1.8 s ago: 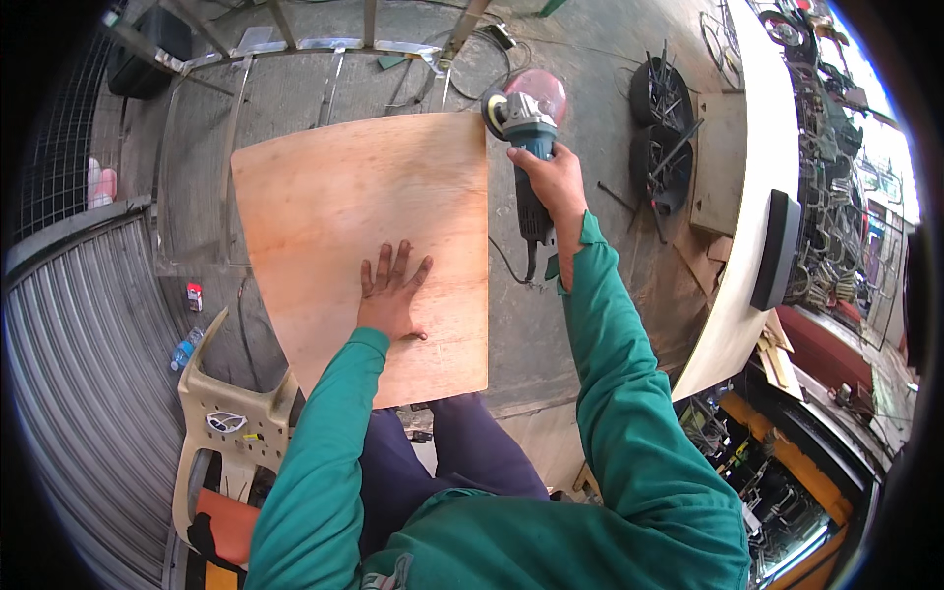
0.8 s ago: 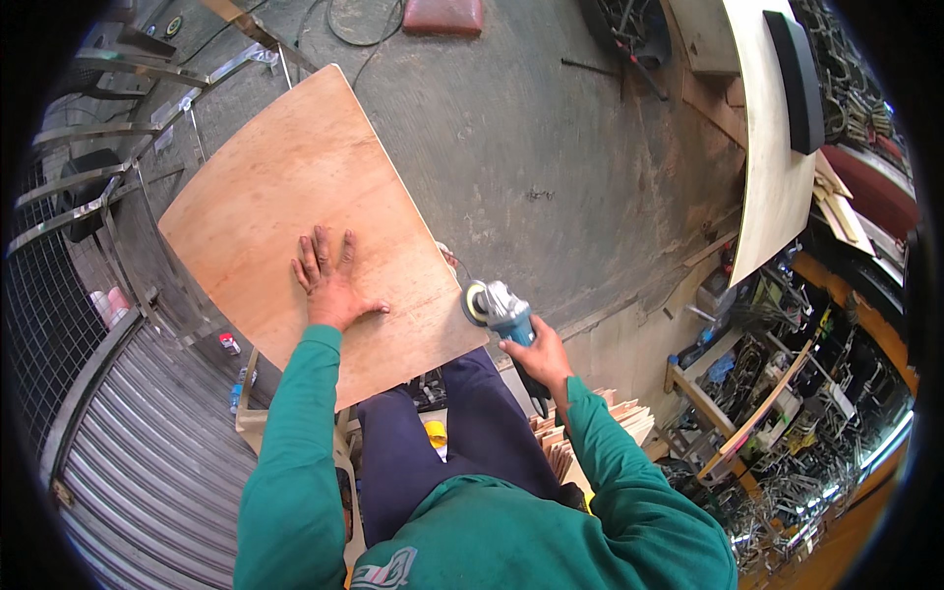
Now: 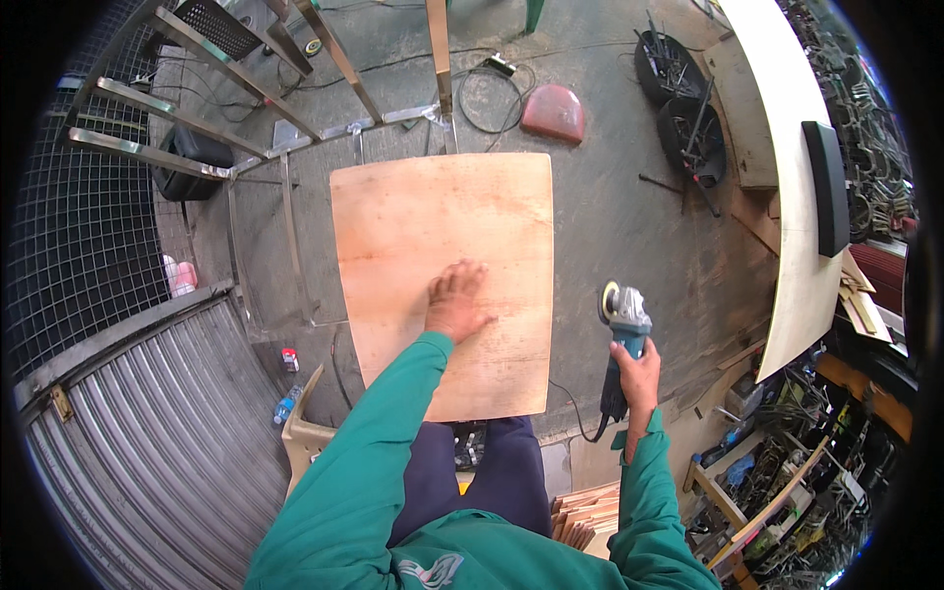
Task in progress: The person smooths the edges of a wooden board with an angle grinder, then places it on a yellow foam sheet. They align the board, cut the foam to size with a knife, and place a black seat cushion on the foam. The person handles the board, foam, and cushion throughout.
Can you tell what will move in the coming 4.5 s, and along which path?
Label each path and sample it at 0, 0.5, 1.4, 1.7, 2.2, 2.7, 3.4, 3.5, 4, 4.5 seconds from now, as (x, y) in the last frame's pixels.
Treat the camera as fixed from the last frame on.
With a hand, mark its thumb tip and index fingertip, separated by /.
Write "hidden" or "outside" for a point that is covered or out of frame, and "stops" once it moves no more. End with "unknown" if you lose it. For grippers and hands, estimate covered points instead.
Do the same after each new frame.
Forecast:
plywood board: (445, 280) (447, 270) (435, 277) (376, 295) (372, 342) (368, 347) (666, 281) (715, 330) (804, 523) (769, 567)
teal angle grinder: (627, 339) (568, 324) (623, 402) (621, 353) (586, 274) (581, 270) (614, 352) (614, 352) hidden hidden
left hand: (493, 317)/(481, 267) (571, 419)/(581, 361) (337, 283)/(340, 285) (284, 365)/(286, 358) (434, 352)/(426, 356) (439, 369)/(425, 375) (634, 336)/(591, 316) (696, 349)/(661, 325) (836, 487)/(830, 477) (777, 524)/(770, 522)
right hand: (617, 343)/(625, 340) (598, 322)/(551, 310) (565, 353)/(539, 354) (560, 327)/(550, 335) (536, 290)/(546, 289) (536, 303)/(546, 285) (592, 508)/(586, 505) (607, 514)/(602, 510) (708, 532)/(695, 520) outside

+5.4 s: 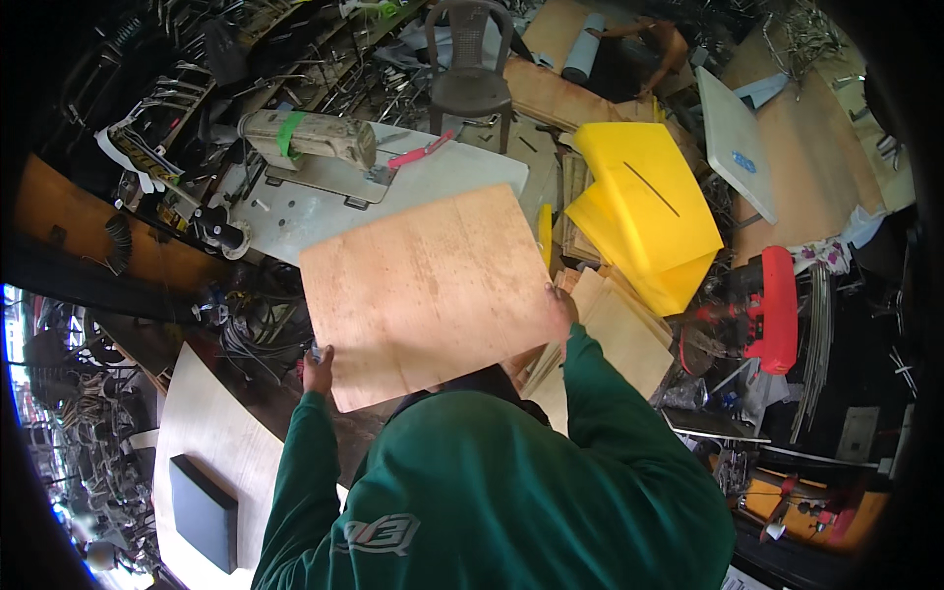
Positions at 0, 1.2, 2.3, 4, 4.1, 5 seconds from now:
plywood board: (428, 295) (444, 250) (443, 247) (434, 252) (436, 270) (451, 252)
left hand: (332, 345)/(311, 347) (341, 388)/(342, 375) (454, 255)/(442, 244) (295, 322)/(301, 325) (313, 329)/(313, 335) (541, 73)/(547, 44)
right hand: (543, 285)/(552, 288) (527, 150)/(514, 168) (521, 174)/(518, 170) (475, 126)/(486, 130) (471, 145)/(484, 146) (610, 191)/(638, 174)

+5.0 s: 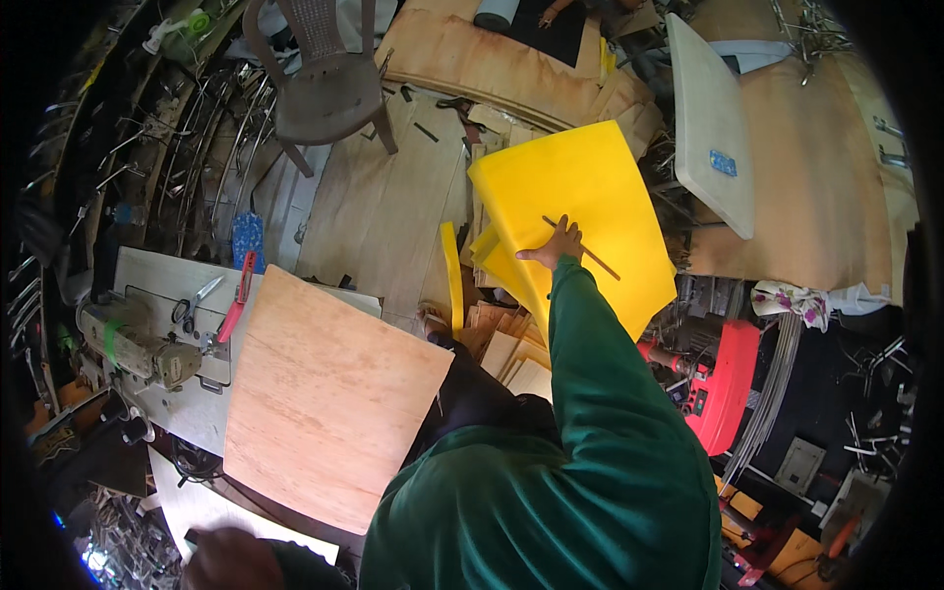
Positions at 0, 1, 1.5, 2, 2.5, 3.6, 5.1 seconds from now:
plywood board: (325, 395) (325, 395) (322, 394) (314, 551) outside (223, 488) (330, 374)
yellow foam sheet: (575, 224) (601, 215) (437, 228) (229, 559) outside (210, 404) (210, 404)
right hand: (521, 255)/(567, 216) (616, 225)/(608, 193) (649, 254)/(616, 205) outside/(292, 573) outside (306, 416)/(292, 379) (440, 299)/(452, 289)

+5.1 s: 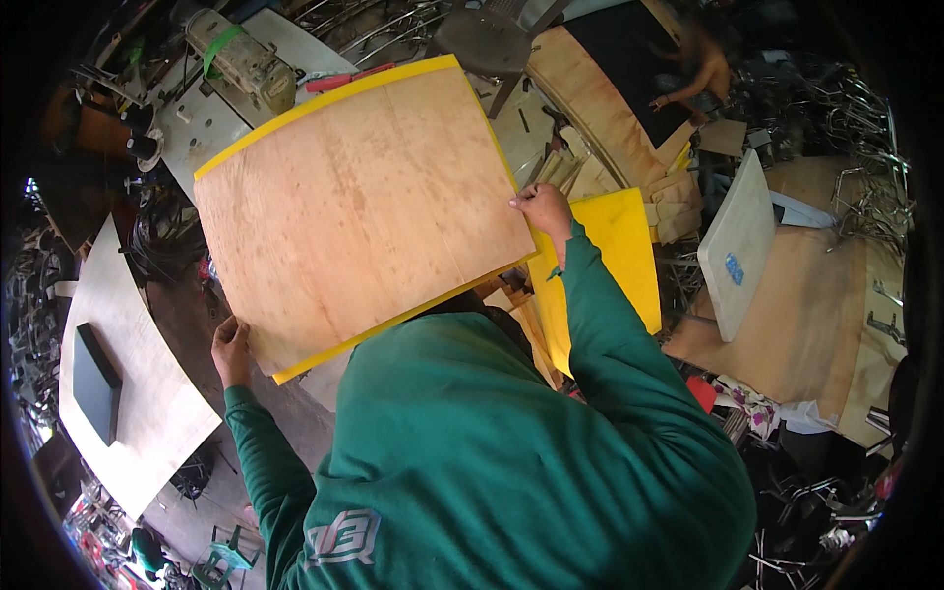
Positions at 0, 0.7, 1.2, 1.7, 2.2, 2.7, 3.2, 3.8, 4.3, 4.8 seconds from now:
plywood board: (361, 218) (366, 213) (375, 211) (374, 151) (356, 113) (330, 110) (143, 247) (179, 423) (193, 401) (227, 552)
thin brown stick: hidden hidden (560, 288) (625, 177) (600, 116) (648, 62) (489, 115) (409, 151) (345, 189) hidden
left hand: (244, 324)/(239, 317) (248, 327)/(244, 322) (236, 329)/(237, 327) (97, 310)/(105, 283) (70, 263)/(84, 242) (57, 241)/(72, 231) unknown
right hand: (512, 199)/(523, 200) (527, 207)/(532, 213) (554, 250)/(549, 241) (624, 142)/(623, 114) (595, 57)/(589, 48) (554, 12)/outside (510, 8)/(504, 9) (347, 117)/(346, 118) (254, 208)/(272, 199) (142, 441)/(150, 433)

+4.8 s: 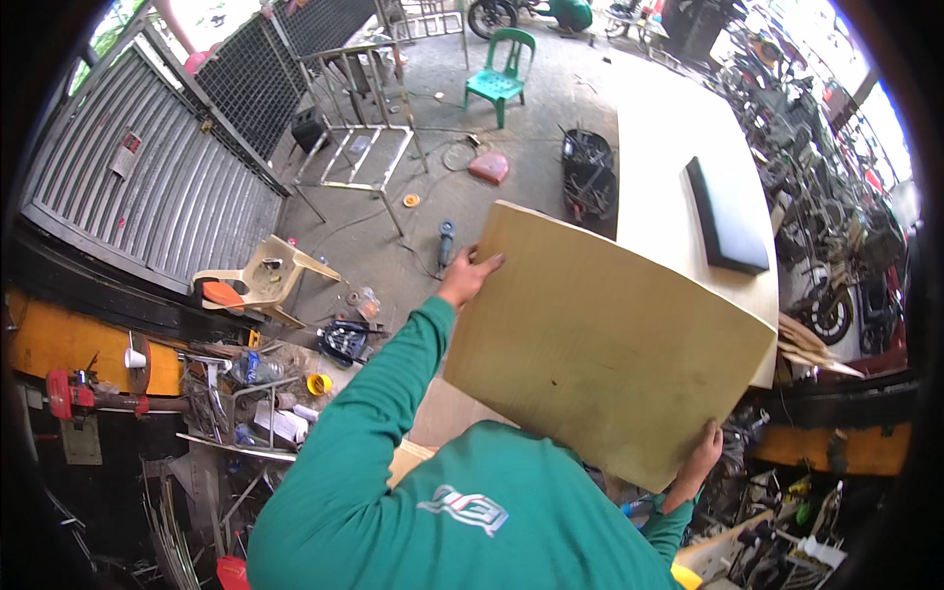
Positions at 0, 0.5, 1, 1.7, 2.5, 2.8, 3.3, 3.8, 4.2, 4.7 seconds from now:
plywood board: (597, 347) (411, 188) (346, 156) (376, 162) (371, 157) (371, 157) (364, 155) (364, 151) hidden hidden
teal angle grinder: (445, 245) hidden hidden (449, 249) (430, 196) (441, 202) (435, 201) (425, 194) stops
left hand: (501, 257)/(486, 247) (326, 238)/(316, 244) (311, 155)/(295, 151) (378, 172)/(374, 158) (400, 219)/(421, 209) (414, 188)/(420, 171) (386, 189)/(382, 172) (388, 188)/(384, 171) unknown
right hand: (714, 421)/(704, 424) (514, 165)/(520, 176) (415, 178)/(414, 186) (437, 259)/(452, 268) (427, 207)/(423, 215) (438, 204)/(439, 216) (427, 204)/(443, 210) (417, 198)/(431, 203) stops

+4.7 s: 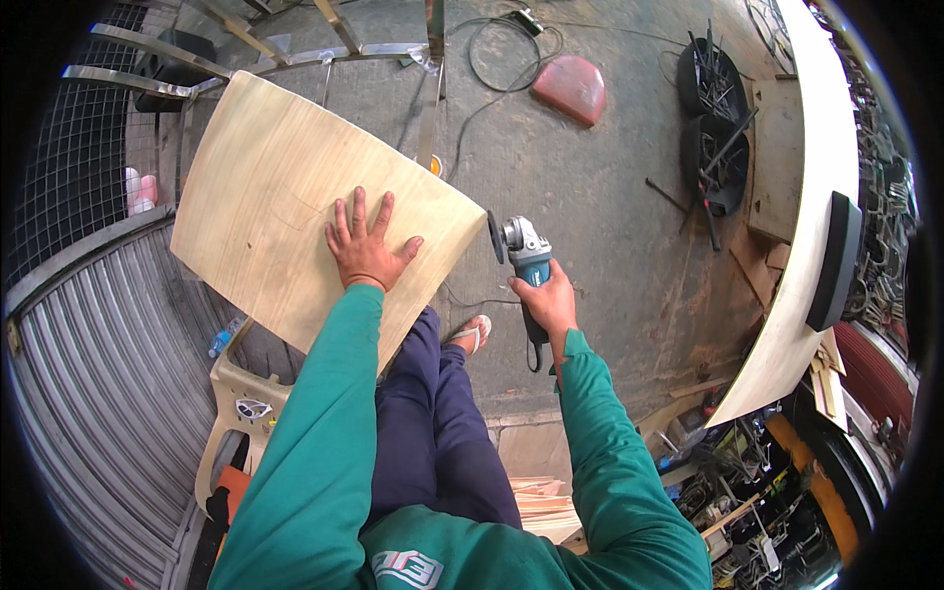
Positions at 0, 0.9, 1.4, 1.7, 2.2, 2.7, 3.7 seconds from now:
plywood board: hidden (317, 215) (325, 216) (325, 217) (331, 216) (351, 220) (380, 238)
teal angle grinder: (531, 270) (546, 254) (507, 280) (497, 287) (527, 268) (525, 214) (471, 262)
right hand: (514, 281)/(538, 267) (534, 270)/(553, 245) (487, 286)/(509, 282) (477, 287)/(497, 286) (512, 279)/(523, 259) (525, 239)/(536, 218) (465, 306)/(483, 285)

